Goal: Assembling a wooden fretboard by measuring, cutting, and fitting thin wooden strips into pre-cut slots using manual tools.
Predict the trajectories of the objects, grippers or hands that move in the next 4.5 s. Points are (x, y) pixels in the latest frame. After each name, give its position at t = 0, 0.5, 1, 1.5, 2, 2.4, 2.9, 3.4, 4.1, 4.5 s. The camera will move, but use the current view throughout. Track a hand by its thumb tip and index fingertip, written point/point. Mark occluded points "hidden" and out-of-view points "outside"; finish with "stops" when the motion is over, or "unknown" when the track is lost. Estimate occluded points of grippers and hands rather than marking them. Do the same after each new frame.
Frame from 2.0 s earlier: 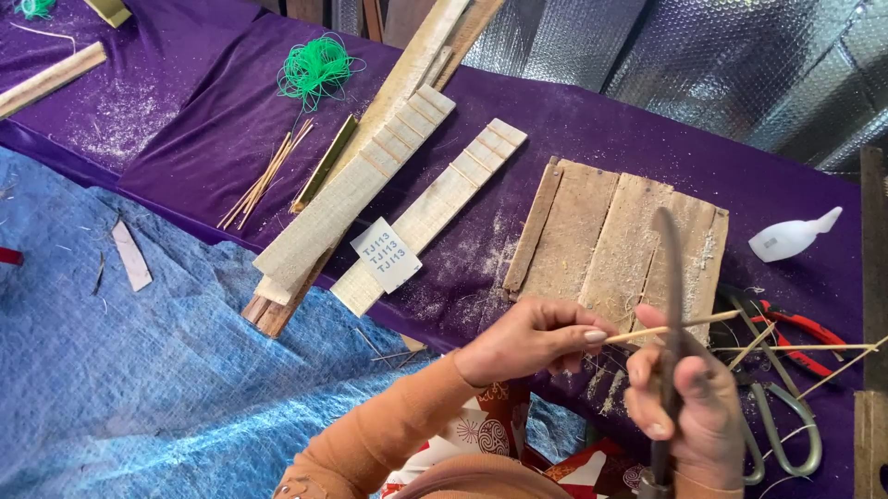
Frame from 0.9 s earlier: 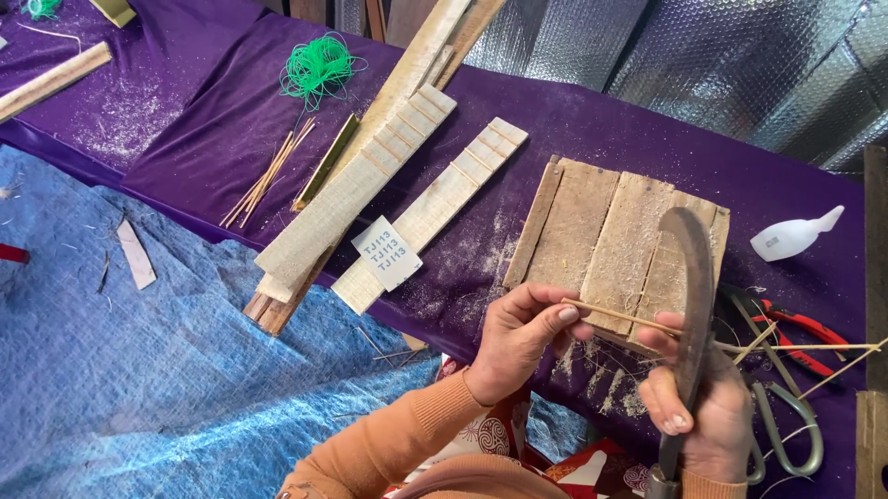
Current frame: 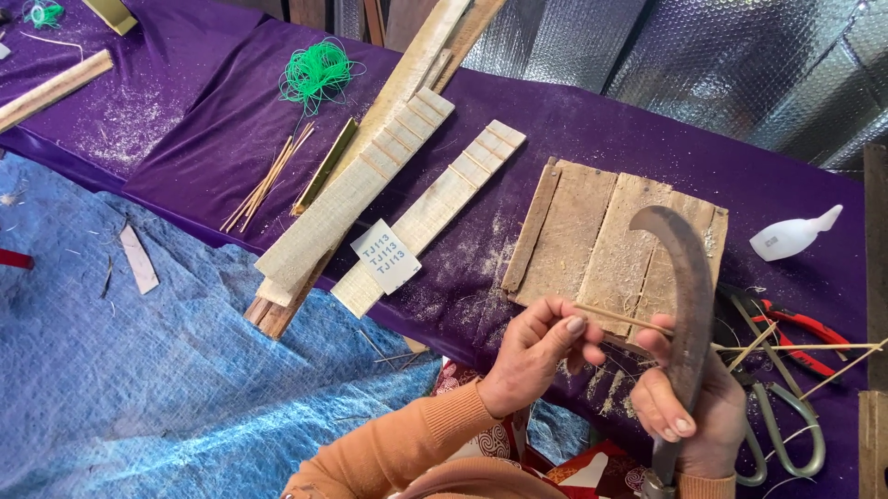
curved billhook knife: (690, 355) (697, 363) (680, 362) (653, 365) (639, 364) (633, 362) (617, 366) (616, 369) (742, 371) (621, 386)
thin bamboo strip: (644, 324) (607, 342) (620, 343) (648, 325) (631, 314) (633, 315) (619, 302) (633, 310) (576, 280) (617, 297)
left hand: (580, 322)/(581, 324) (549, 370)/(550, 382) (580, 358)/(573, 317) (592, 337)/(599, 331) (584, 329)/(591, 321) (579, 325)/(588, 318) (578, 316)/(584, 307) (589, 324)/(595, 321) (550, 286)/(567, 292) (571, 302)/(591, 309)
right hand: (702, 345)/(653, 320) (697, 356)/(660, 331) (696, 346)/(648, 325) (654, 352)/(625, 350) (651, 346)/(619, 299) (645, 355)/(622, 325) (626, 360)/(612, 326) (625, 372)/(610, 320) (752, 392)/(715, 316) (625, 393)/(629, 293)

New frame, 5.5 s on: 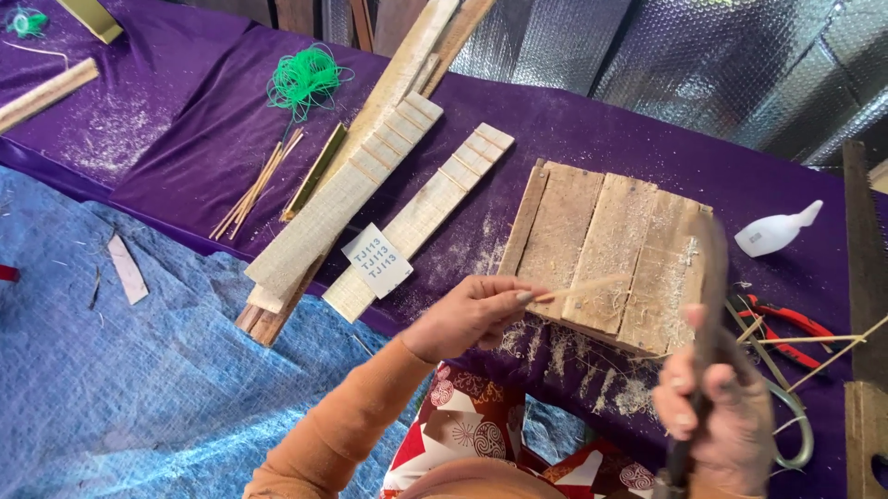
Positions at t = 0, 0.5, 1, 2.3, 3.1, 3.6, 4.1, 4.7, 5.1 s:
curved billhook knife: (702, 358) (623, 362) (619, 359) (694, 360) (677, 358) (593, 358) (691, 350) (592, 354) (693, 351)
thin bamboo strip: (559, 292) (603, 316) (596, 319) (574, 281) (598, 314) (613, 296) (581, 305) (612, 301) (585, 298)
left hand: (528, 297)/(548, 299) (558, 343)/(577, 318) (571, 339)/(590, 331) (553, 296)/(565, 308) (550, 307)/(570, 315) (565, 295)/(581, 309) (535, 299)/(554, 310) (564, 296)/(587, 300) (533, 292)/(559, 298)
right hand: (718, 380)/(690, 314) (628, 371)/(626, 303) (622, 357)/(627, 295) (690, 385)/(689, 314) (679, 378)/(660, 308) (597, 373)/(608, 286) (695, 364)/(691, 299) (594, 366)/(598, 285) (702, 360)/(695, 298)

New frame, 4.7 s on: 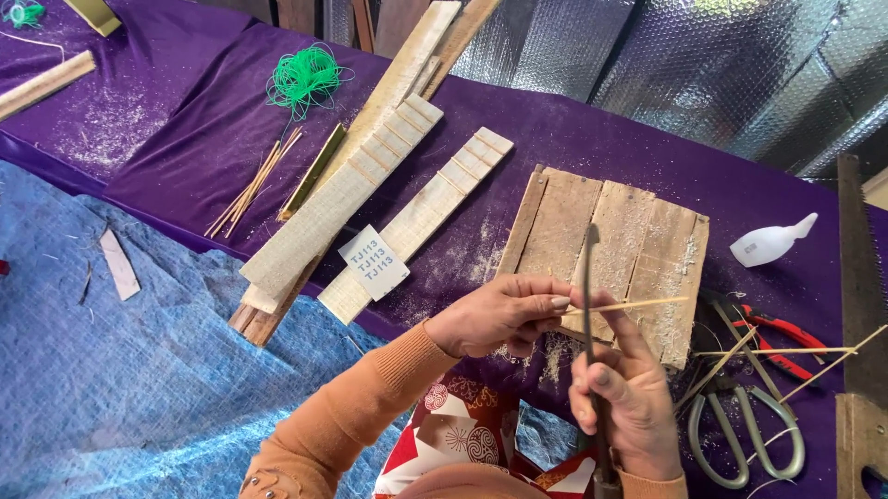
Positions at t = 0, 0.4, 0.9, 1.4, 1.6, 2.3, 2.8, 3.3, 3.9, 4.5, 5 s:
curved billhook knife: (590, 360) (691, 359) (585, 358) (680, 357) (679, 354) (613, 355) (628, 353) (614, 358) (598, 357) (661, 361) (624, 353)
thin bamboo strip: (610, 308) (584, 304) (616, 305) (589, 318) (578, 273) (565, 292) (567, 325) (613, 314) (610, 298) (590, 296) (615, 304)
left hand: (563, 301)/(585, 306) (531, 297)/(558, 304) (566, 309)/(583, 309) (541, 314)/(561, 319) (546, 280)/(575, 285) (581, 302)/(586, 300) (553, 327)/(568, 335) (553, 315)/(569, 314) (550, 310)/(564, 309) (538, 306)/(555, 316) (552, 306)/(580, 308)
right hand: (592, 373)/(597, 291) (699, 369)/(693, 306) (588, 369)/(595, 292) (686, 368)/(677, 307) (683, 369)/(672, 309) (621, 367)/(607, 303) (632, 366)/(620, 301) (617, 368)/(617, 304) (598, 360)/(619, 283) (667, 366)/(668, 304) (626, 366)/(627, 301)

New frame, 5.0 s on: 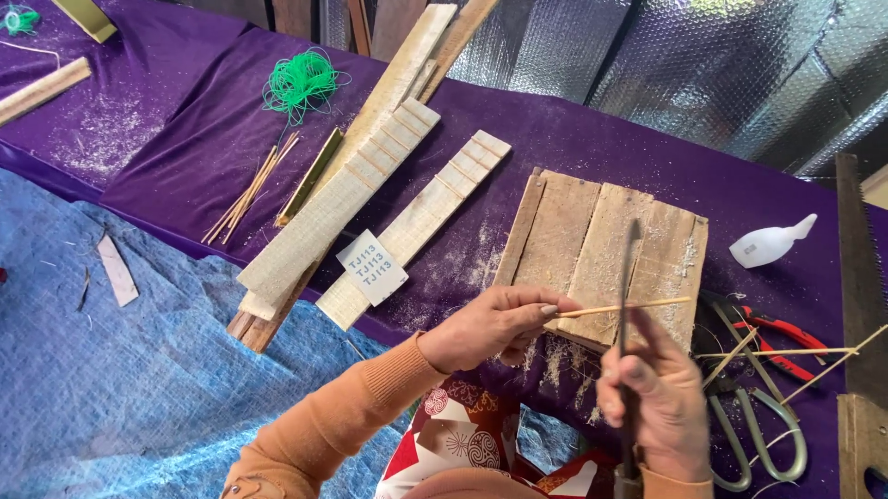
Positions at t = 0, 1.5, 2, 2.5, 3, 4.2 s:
curved billhook knife: (623, 358) (596, 357) (664, 358) (632, 349) (619, 350) (625, 353)
thin bamboo strip: (613, 308) (599, 307) (582, 312) (569, 313) stops
left hand: (550, 310)/(578, 312) (540, 307)/(567, 315) (522, 309)/(550, 316) (520, 309)/(547, 316) (518, 306)/(543, 316) (516, 304)/(544, 309)
right hand: (625, 371)/(625, 305) (601, 369)/(642, 282) (667, 370)/(674, 303) (629, 362)/(648, 300) (611, 361)/(646, 297) (617, 363)/(645, 298)

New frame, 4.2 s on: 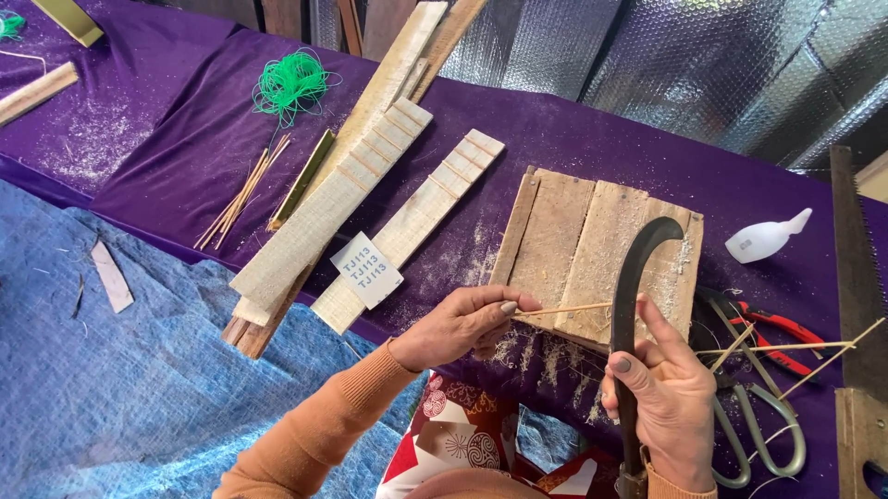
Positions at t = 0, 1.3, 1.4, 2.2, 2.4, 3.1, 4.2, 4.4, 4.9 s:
curved billhook knife: (622, 352) (653, 361) (652, 361) (655, 363) (646, 365) (648, 364) (646, 368) (656, 366) (732, 373)
thin bamboo strip: (561, 309) (577, 333) (578, 333) (568, 327) (567, 339) (568, 335) (579, 337) (565, 331) (505, 261)
left hand: (511, 305)/(540, 309) (562, 344)/(578, 331) (563, 343)/(578, 333) (558, 336)/(568, 325) (565, 343)/(577, 333) (566, 340)/(576, 330) (582, 342)/(592, 328) (570, 325)/(584, 316) (505, 265)/(520, 250)
right hand: (614, 363)/(642, 297) (667, 388)/(637, 313) (667, 388)/(637, 314) (671, 384)/(640, 314) (664, 390)/(628, 312) (663, 385)/(632, 320) (662, 386)/(628, 312) (667, 387)/(641, 320) (739, 411)/(720, 337)

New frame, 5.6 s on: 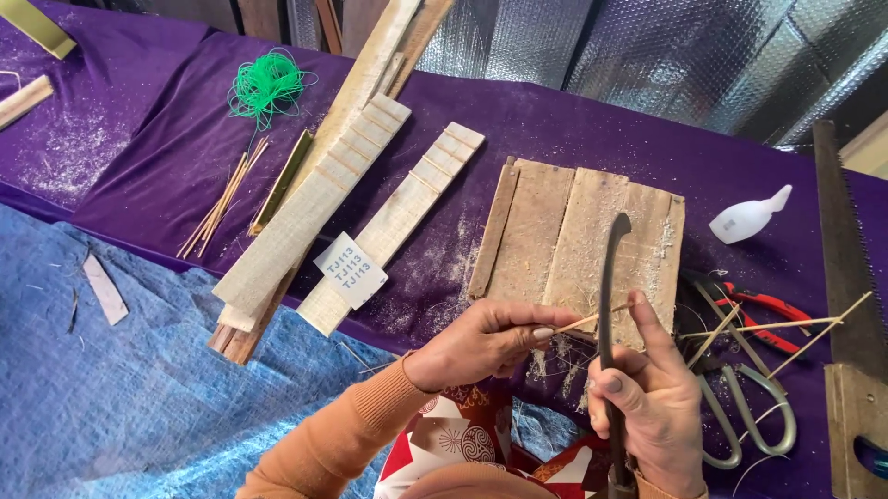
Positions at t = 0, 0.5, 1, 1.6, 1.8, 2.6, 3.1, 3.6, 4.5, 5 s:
curved billhook knife: (606, 358) (656, 351) (607, 346) (607, 348) (667, 352) (852, 356) (829, 318) (813, 312) (801, 280) hidden
thin bamboo strip: (563, 328) (559, 329) (551, 335) (547, 333) (543, 325) (508, 346) (502, 343) (509, 348) (512, 352) (509, 343)
left hand: (548, 333)/(578, 318) (543, 337)/(569, 322) (540, 340)/(566, 326) (534, 339)/(557, 324) (534, 336)/(552, 311) (509, 353)/(507, 349) (505, 351)/(502, 345) (514, 355)/(511, 349) (519, 356)/(514, 354) (514, 348)/(524, 342)
right hand: (606, 375)/(638, 295) (665, 382)/(643, 307) (588, 370)/(626, 307) (590, 368)/(626, 307) (659, 363)/(673, 302) (878, 256)/outside (813, 209)/(825, 205) (785, 218)/(811, 213) (776, 215)/(807, 194) unknown

